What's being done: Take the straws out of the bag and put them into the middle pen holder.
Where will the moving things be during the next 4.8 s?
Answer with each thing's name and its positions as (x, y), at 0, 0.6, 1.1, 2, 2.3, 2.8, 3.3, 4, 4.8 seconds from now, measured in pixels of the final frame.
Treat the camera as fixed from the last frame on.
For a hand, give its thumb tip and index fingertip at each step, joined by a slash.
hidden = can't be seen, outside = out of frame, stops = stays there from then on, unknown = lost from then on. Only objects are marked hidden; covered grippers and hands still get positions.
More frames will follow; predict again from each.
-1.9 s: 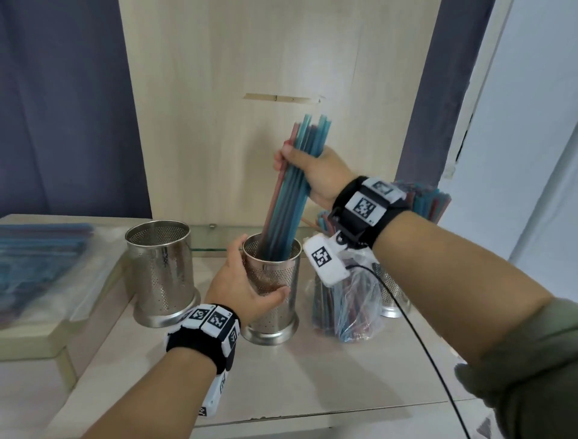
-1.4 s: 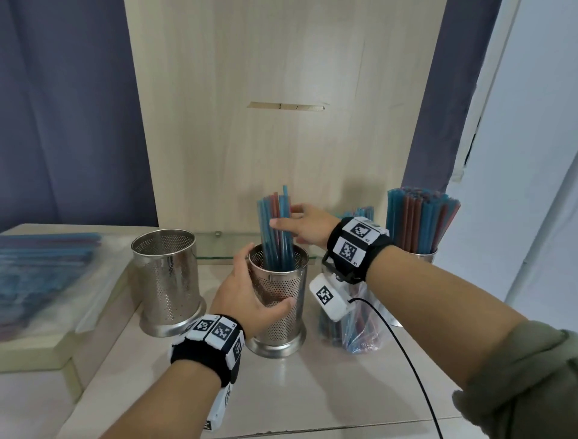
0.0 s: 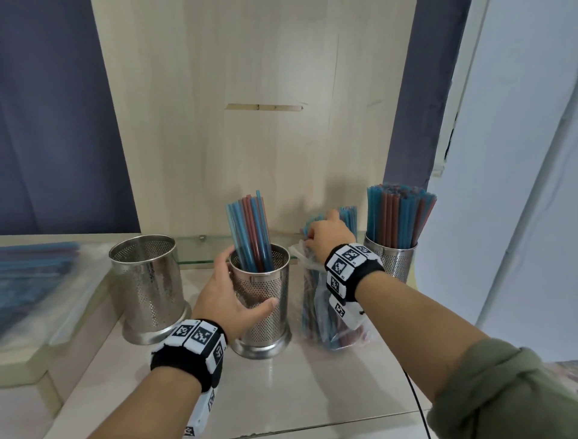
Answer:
clear plastic straw bag: (329, 300) (329, 300) (330, 297) (314, 272) (313, 278) (312, 274) (296, 288) stops
bunch of blue and red straws: hidden hidden hidden hidden hidden hidden hidden (330, 221) (346, 196)
right hand: (310, 236)/(314, 235) (342, 229)/(346, 236) (315, 261)/(354, 245) (303, 254)/(323, 234) (289, 263)/(322, 251) (301, 220)/(348, 207) (311, 225)/(322, 221) (320, 215)/(324, 220) (337, 175)/(342, 172)

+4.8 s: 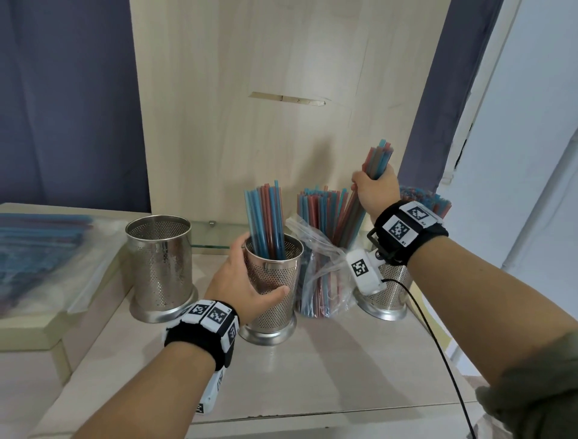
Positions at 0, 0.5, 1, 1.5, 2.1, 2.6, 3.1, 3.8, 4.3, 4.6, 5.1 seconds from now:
perforated metal pen holder: (272, 289) (270, 289) (271, 291) (271, 292) (271, 290) (271, 289) (272, 288) (269, 287) (268, 287) (305, 292) (317, 286)
clear plastic straw bag: (322, 272) (322, 272) (322, 272) (322, 272) (322, 272) (322, 272) (393, 317) (311, 406) (232, 360) (260, 321) (280, 284)
bunch of blue and red straws: (363, 195) (389, 128) (297, 185) (285, 209) hidden hidden hidden hidden hidden hidden hidden
left hand: (288, 290)/(250, 231) (288, 289)/(250, 230) (288, 291)/(250, 233) (289, 290)/(250, 234) (287, 288)/(249, 234) (286, 288)/(250, 234) (284, 288)/(241, 230) (294, 337)/(257, 288) (223, 296)/(167, 241) (244, 270)/(208, 220) (261, 252)/(230, 219)
right hand: (356, 172)/(361, 170) (388, 93)/(393, 85) (283, 159)/(286, 152) (272, 188)/(275, 184) (275, 199)/(301, 179) (314, 249)/(354, 215) (362, 273)/(363, 277) (311, 285)/(291, 289) (255, 275)/(288, 227) (295, 279)/(322, 233) (307, 273)/(337, 232)

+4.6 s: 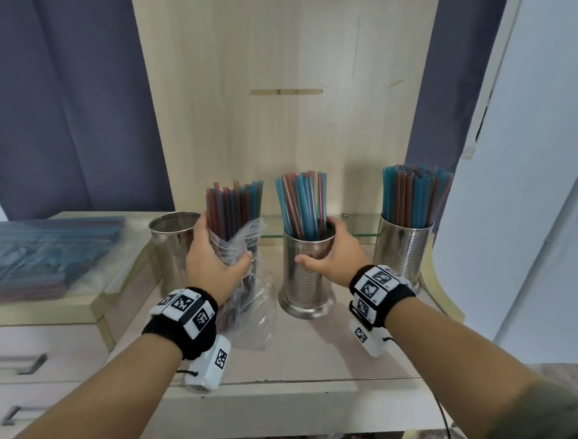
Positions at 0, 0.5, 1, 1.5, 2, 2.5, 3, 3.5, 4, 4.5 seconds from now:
perforated metal pen holder: (308, 272) (321, 266) (323, 264) stops
clear plastic straw bag: (243, 288) (273, 261) (274, 255) stops
bunch of blue and red straws: hidden hidden hidden (240, 205) (229, 176) (221, 163) (209, 108) (269, 128) (295, 176) (312, 194)
left hand: (248, 253)/(214, 210) (268, 238)/(239, 210) (265, 202)/(242, 219) (251, 184)/(241, 196) (226, 133)/(228, 141) (214, 112)/(212, 124) (191, 44)/(184, 58) (256, 67)/(249, 81) (287, 128)/(281, 135) (331, 176)/(311, 169)
right hand: (296, 259)/(323, 216) (309, 255)/(339, 215) stops

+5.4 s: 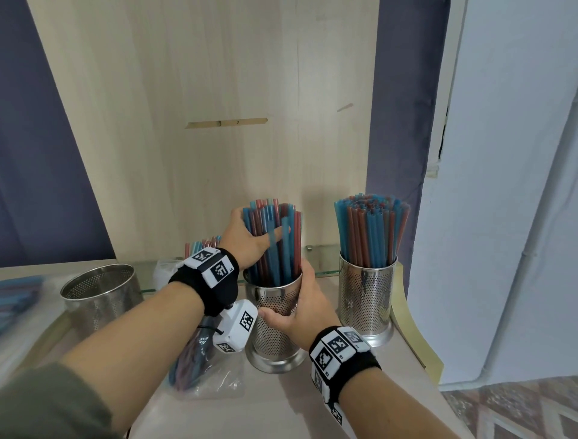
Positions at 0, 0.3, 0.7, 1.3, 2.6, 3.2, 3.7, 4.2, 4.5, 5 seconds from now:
bunch of mostly red straws: hidden hidden hidden hidden (162, 232) (131, 178) (222, 218) (246, 233) (254, 239) (255, 248)
left hand: (287, 227)/(256, 210) (278, 236)/(238, 202) (207, 212)/(196, 194) (232, 262)/(179, 263) (162, 197)/(171, 204) (98, 110)/(90, 122) (198, 162)/(197, 174) (259, 199)/(242, 195) (278, 227)/(253, 215) (280, 241)/(253, 212)

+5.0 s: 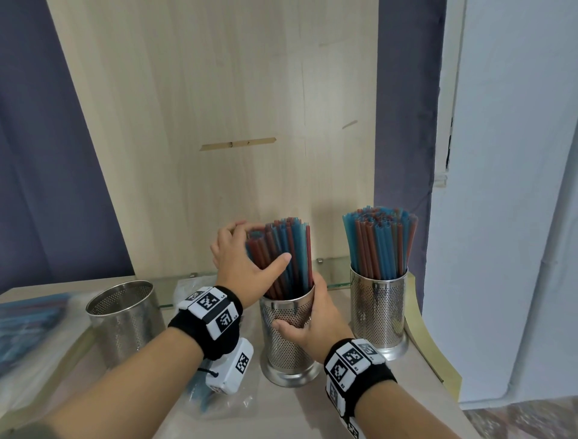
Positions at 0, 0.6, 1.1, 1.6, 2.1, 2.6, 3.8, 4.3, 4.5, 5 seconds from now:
bunch of mostly blue straws: hidden hidden hidden hidden hidden (200, 278) (226, 221) (255, 248) (263, 254) (270, 262)
left hand: (291, 255)/(265, 227) (291, 280)/(268, 244) (235, 220)/(239, 225) (250, 279)/(228, 290) (245, 283)/(236, 290) (215, 269)/(213, 274) (205, 158)/(201, 177) (264, 213)/(255, 221) (284, 230)/(257, 213) (289, 256)/(258, 225)

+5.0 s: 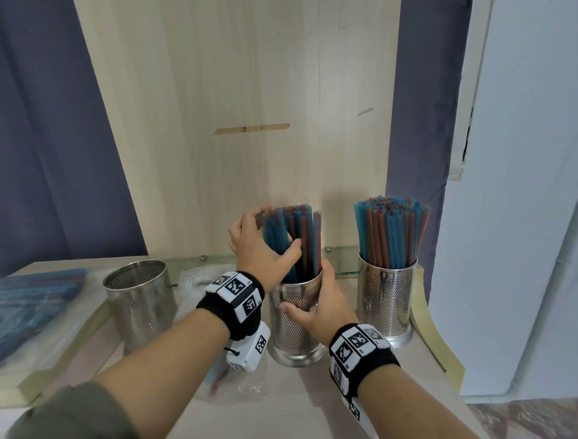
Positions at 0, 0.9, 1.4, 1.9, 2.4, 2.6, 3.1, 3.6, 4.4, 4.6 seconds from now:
clear plastic straw bag: (226, 362) (226, 362) (226, 362) (226, 362) (227, 320) (221, 306) (188, 340) stops
bunch of blue, red and green straws: (217, 373) (217, 373) (221, 311) (198, 300) (145, 285) (115, 273) (125, 154) (176, 188) (101, 181) (101, 186)
left hand: (299, 241)/(270, 209) (264, 263)/(242, 271) (273, 276)/(260, 266) (243, 261)/(240, 257) (238, 242)/(230, 250) (207, 213)/(206, 236) (113, 61)/(125, 104) (177, 94)/(182, 131) (86, 80)/(102, 118) (101, 85)/(114, 126)
right hand: (279, 305)/(310, 253) (279, 305)/(307, 254) (280, 305)/(308, 253) (281, 304)/(309, 252) (279, 304)/(307, 254) (279, 304)/(307, 254) (279, 304)/(307, 254) (278, 306)/(308, 256) (266, 271)/(325, 210) (292, 260)/(330, 218)

